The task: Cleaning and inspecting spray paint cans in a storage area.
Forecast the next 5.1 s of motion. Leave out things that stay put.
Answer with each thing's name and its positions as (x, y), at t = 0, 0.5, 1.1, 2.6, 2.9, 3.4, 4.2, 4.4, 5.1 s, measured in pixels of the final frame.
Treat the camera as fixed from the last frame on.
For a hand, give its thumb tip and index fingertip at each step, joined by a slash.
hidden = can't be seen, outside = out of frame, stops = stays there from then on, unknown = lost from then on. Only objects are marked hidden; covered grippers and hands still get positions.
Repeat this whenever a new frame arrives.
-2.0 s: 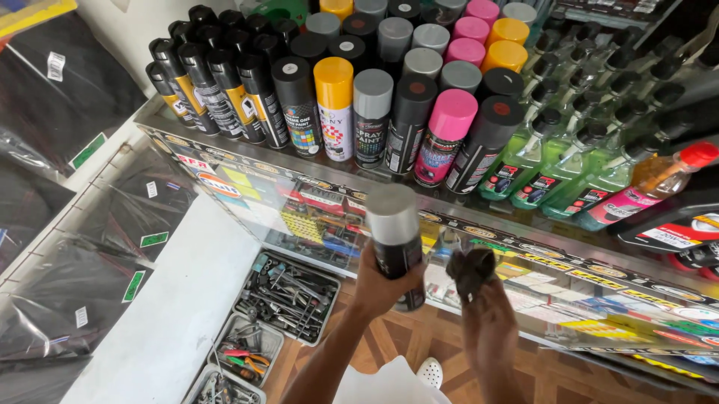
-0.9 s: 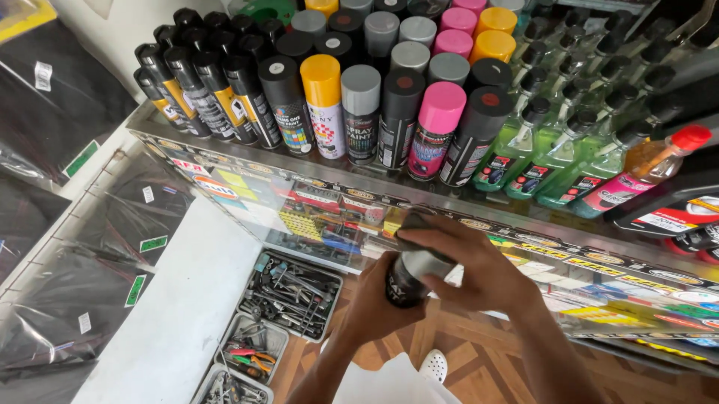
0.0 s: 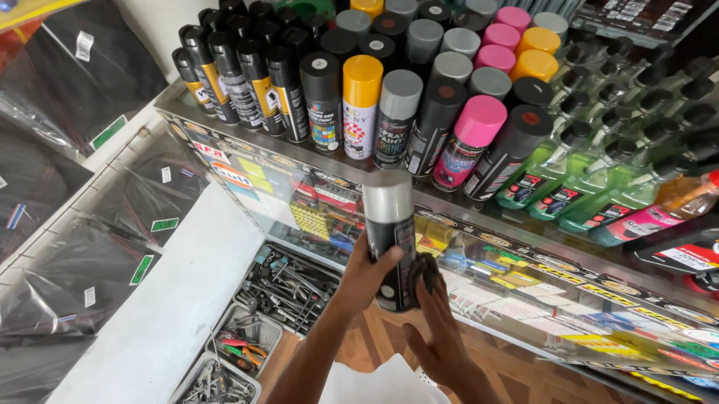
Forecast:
spray paint can with silver cap: (391, 239) (398, 193) outside (410, 19) (405, 48) (403, 54) stops
spray paint can with gray cap: (422, 44) (422, 44) (422, 44) (422, 44) (422, 44) (422, 44) (416, 19) (415, 21) outside
dark cleaning cloth: (426, 273) (467, 178) outside outside hidden hidden hidden hidden hidden
left hand: (398, 254)/(393, 228) (400, 233)/(381, 172) (453, 25)/outside (415, 45)/(398, 13) (402, 46)/outside (397, 48)/(401, 14) (400, 7)/outside (403, 11)/outside outside
right hand: (408, 324)/(417, 278) (446, 212)/(453, 150) outside (435, 16)/outside (428, 47)/(414, 23) (416, 68)/(411, 45) (436, 35)/(413, 11) (431, 40)/(415, 14) outside

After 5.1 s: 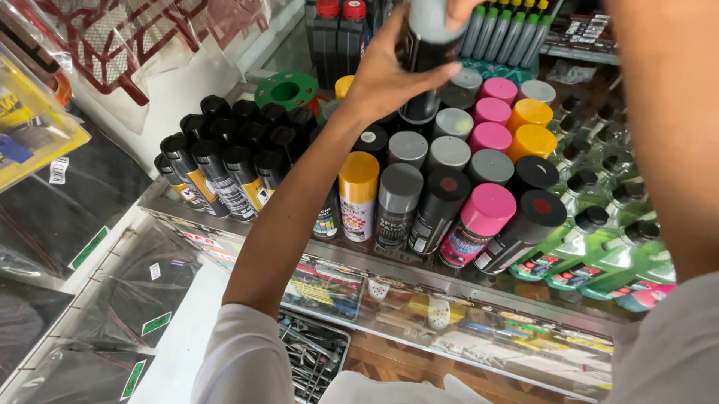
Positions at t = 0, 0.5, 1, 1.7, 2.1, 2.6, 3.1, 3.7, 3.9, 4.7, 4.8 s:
spray paint can with gray cap: (428, 56) (330, 253) (414, 342) outside outside outside outside outside outside outside outside
dark cleaning cloth: hidden (522, 321) (444, 339) (521, 396) outside outside outside outside hidden hidden hidden
left hand: (453, 70)/(434, 14) (386, 270)/(372, 197) (425, 365)/(423, 301) (495, 398)/(473, 351) outside outside/(525, 402) outside/(433, 387) outside/(410, 396) outside/(426, 393) outside outside
right hand: (454, 77)/(443, 39) (513, 342)/(524, 275) (433, 361)/(446, 311) outside outside outside outside outside outside outside/(539, 403) outside/(536, 384)

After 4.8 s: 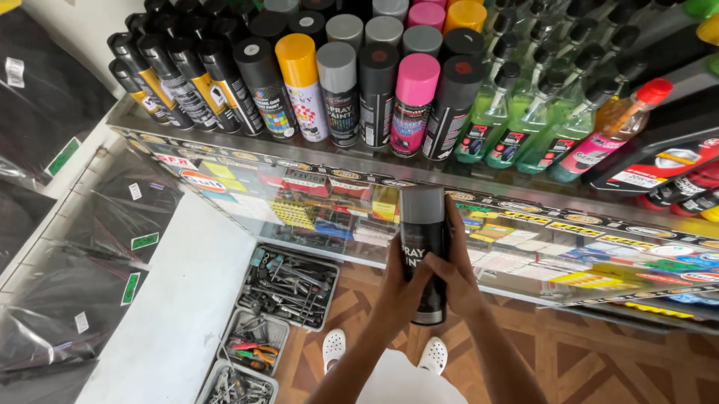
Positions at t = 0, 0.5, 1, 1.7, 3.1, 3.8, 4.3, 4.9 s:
spray paint can with gray cap: (425, 255) (436, 244) (390, 228) (428, 246) (395, 245) (410, 260) (409, 258) (423, 259)
left hand: (427, 263)/(415, 230) (446, 275)/(411, 228) (395, 238)/(389, 212) (415, 248)/(423, 230) (397, 261)/(389, 228) (407, 267)/(408, 244) (410, 267)/(405, 237) (417, 268)/(420, 250)
right hand: (430, 263)/(445, 200) (440, 264)/(462, 210) (397, 321)/(415, 257) (434, 284)/(454, 211) (399, 343)/(403, 274) (415, 317)/(431, 242) (418, 326)/(430, 255) (425, 316)/(445, 245)

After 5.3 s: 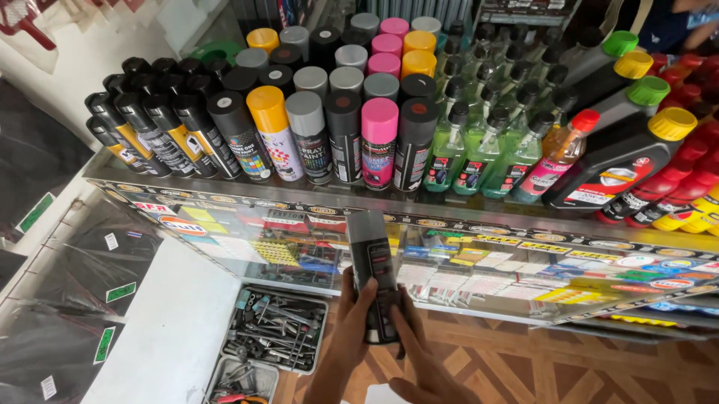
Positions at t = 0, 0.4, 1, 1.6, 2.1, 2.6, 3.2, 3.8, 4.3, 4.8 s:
spray paint can with gray cap: (374, 276) (398, 277) (393, 278) (391, 273) (403, 277) (410, 285) (407, 283) (400, 271) (372, 255) (378, 262)
dark cleaning cloth: hidden (418, 261) (409, 267) (395, 279) (414, 257) (423, 236) (420, 242) (414, 246) (408, 316) (414, 329)
left hand: (373, 285)/(373, 267) (384, 289)/(393, 269) (383, 285)/(391, 263) (381, 280)/(387, 259) (394, 282)/(401, 262) (397, 287)/(406, 268) (397, 283)/(405, 262) (398, 273)/(404, 260) (397, 267)/(382, 247) (402, 281)/(389, 251)
right hand: (390, 376)/(389, 307) (386, 333)/(387, 274) (388, 344)/(387, 283) (392, 349)/(389, 288) (400, 331)/(406, 264) (404, 312)/(410, 245) (403, 321)/(411, 251) (406, 314)/(412, 246) (424, 317)/(398, 290) (424, 311)/(414, 301)

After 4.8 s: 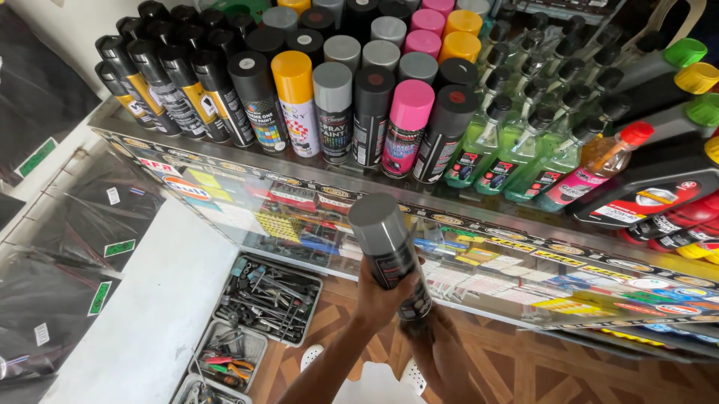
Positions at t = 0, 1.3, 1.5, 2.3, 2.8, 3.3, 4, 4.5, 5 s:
spray paint can with gray cap: (392, 258) (404, 277) (405, 277) (385, 257) (434, 230) (425, 246) (487, 211) outside outside
dark cleaning cloth: (418, 327) (422, 224) (395, 245) (415, 266) (428, 286) (474, 286) (540, 147) hidden hidden
left hand: (416, 280)/(404, 247) (415, 302)/(405, 264) (414, 311)/(401, 266) (391, 266)/(397, 245) (430, 256)/(414, 201) (461, 279)/(439, 219) (510, 274)/(506, 178) outside outside
right hand: (430, 310)/(421, 299) (396, 290)/(398, 237) (413, 281)/(400, 235) (389, 333)/(398, 277) (469, 299)/(443, 253) (474, 304)/(456, 289) (549, 235)/(531, 140) unknown

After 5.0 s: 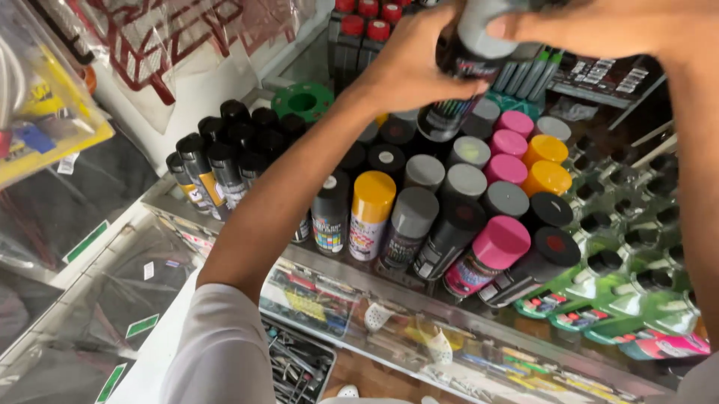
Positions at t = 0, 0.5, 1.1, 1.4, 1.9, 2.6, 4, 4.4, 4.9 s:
spray paint can with gray cap: (466, 67) (453, 79) (448, 101) (443, 107) (433, 130) (433, 140) stops
spray paint can with black cap: hidden hidden hidden hidden hidden hidden (438, 110) (444, 91) (461, 42)
left hand: (480, 84)/(479, 23) (452, 104)/(453, 52) (443, 130)/(446, 96) (436, 137)/(435, 107) (429, 137)/(428, 97) (428, 139)/(431, 102) (398, 28)/(385, 22) (403, 83)/(394, 68) (460, 73)/(440, 6)

